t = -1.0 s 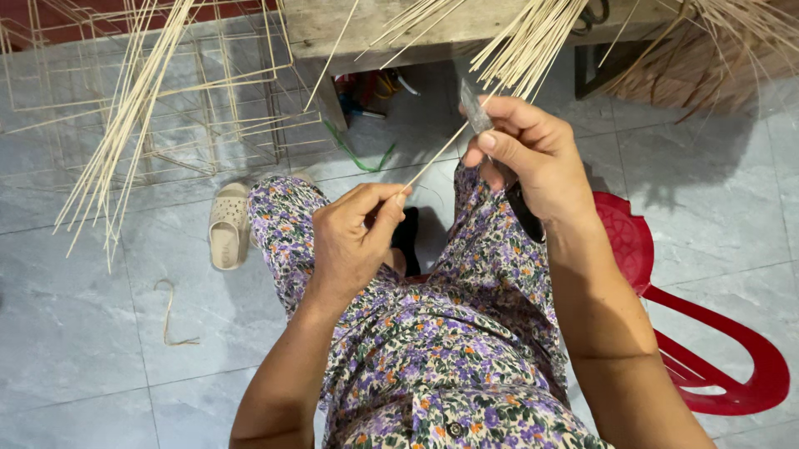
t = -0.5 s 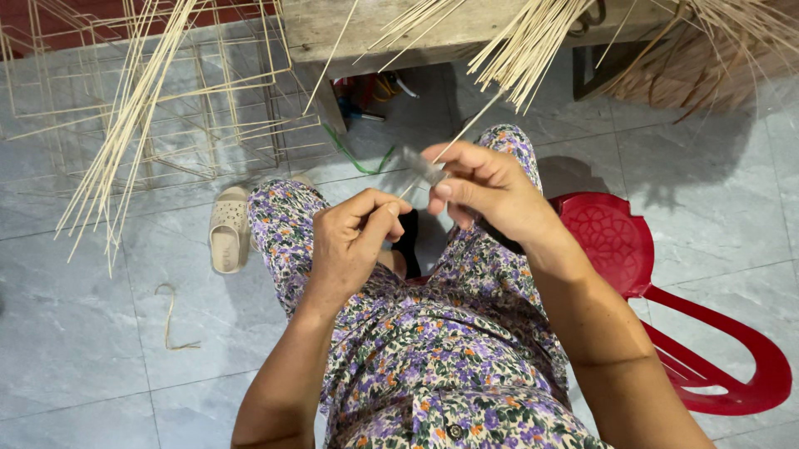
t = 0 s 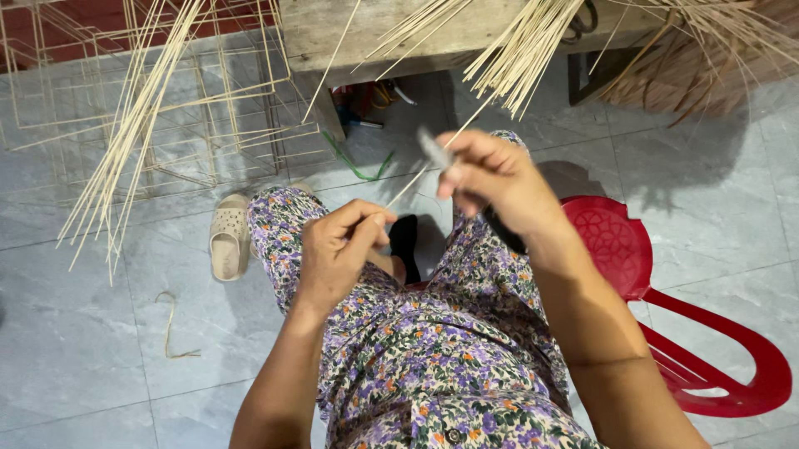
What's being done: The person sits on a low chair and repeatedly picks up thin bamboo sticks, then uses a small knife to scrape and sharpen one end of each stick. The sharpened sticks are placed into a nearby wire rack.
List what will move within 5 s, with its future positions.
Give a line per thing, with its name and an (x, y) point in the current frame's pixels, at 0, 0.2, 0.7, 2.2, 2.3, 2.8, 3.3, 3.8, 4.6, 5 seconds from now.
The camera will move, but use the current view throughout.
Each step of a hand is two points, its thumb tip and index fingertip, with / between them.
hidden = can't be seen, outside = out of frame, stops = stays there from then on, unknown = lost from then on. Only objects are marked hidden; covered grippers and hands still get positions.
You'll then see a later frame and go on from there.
small black-handled knife: (468, 190) (510, 149) (447, 186) (447, 185) (448, 185) (425, 184) (407, 195) (410, 187) (357, 47) (356, 36)
single thin bamboo stick: (442, 150) (431, 158) (434, 118) hidden hidden hidden hidden hidden hidden hidden
left hand: (378, 216)/(389, 218) (359, 224)/(366, 221) (386, 196)/(395, 182) (178, 122)/(150, 92) (242, 130)/(227, 103) (436, 213)/(433, 205) (410, 216)/(422, 211) (416, 201)/(428, 208) (368, 88)/(350, 72) (360, 76)/(345, 57)
right hand: (451, 169)/(436, 150) (493, 118)/(482, 102) (428, 158)/(413, 138) (437, 147)/(424, 144) (438, 142)/(428, 139) (427, 133)/(420, 134) (458, 98)/(456, 74) (409, 162)/(398, 169) (423, 176)/(413, 168) (425, 178)/(417, 174)

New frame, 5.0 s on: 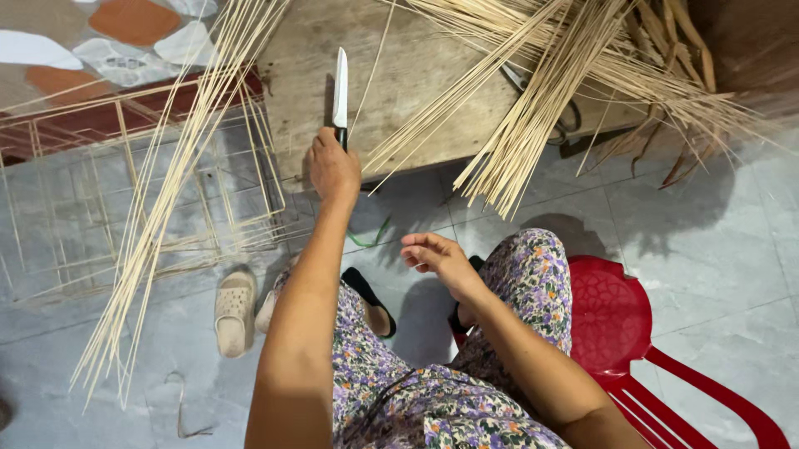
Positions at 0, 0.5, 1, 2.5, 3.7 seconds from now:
small black-handled knife: (341, 118) (341, 109) (390, 109) (395, 142) (395, 142)
black-handled scissors: (542, 102) (542, 102) (548, 103) (598, 147) (436, 168)
thick bundle of bamboo sticks: (556, 85) (556, 85) (556, 85) (581, 51) (552, 105)
left hand: (347, 150)/(331, 135) (346, 139)/(333, 121) (389, 133)/(377, 109) (491, 143)/(514, 111) (299, 216)/(270, 188)
right hand: (414, 249)/(406, 243) (474, 191)/(471, 180) (556, 134)/(562, 113) (610, 165)/(607, 168) (455, 218)/(452, 202)

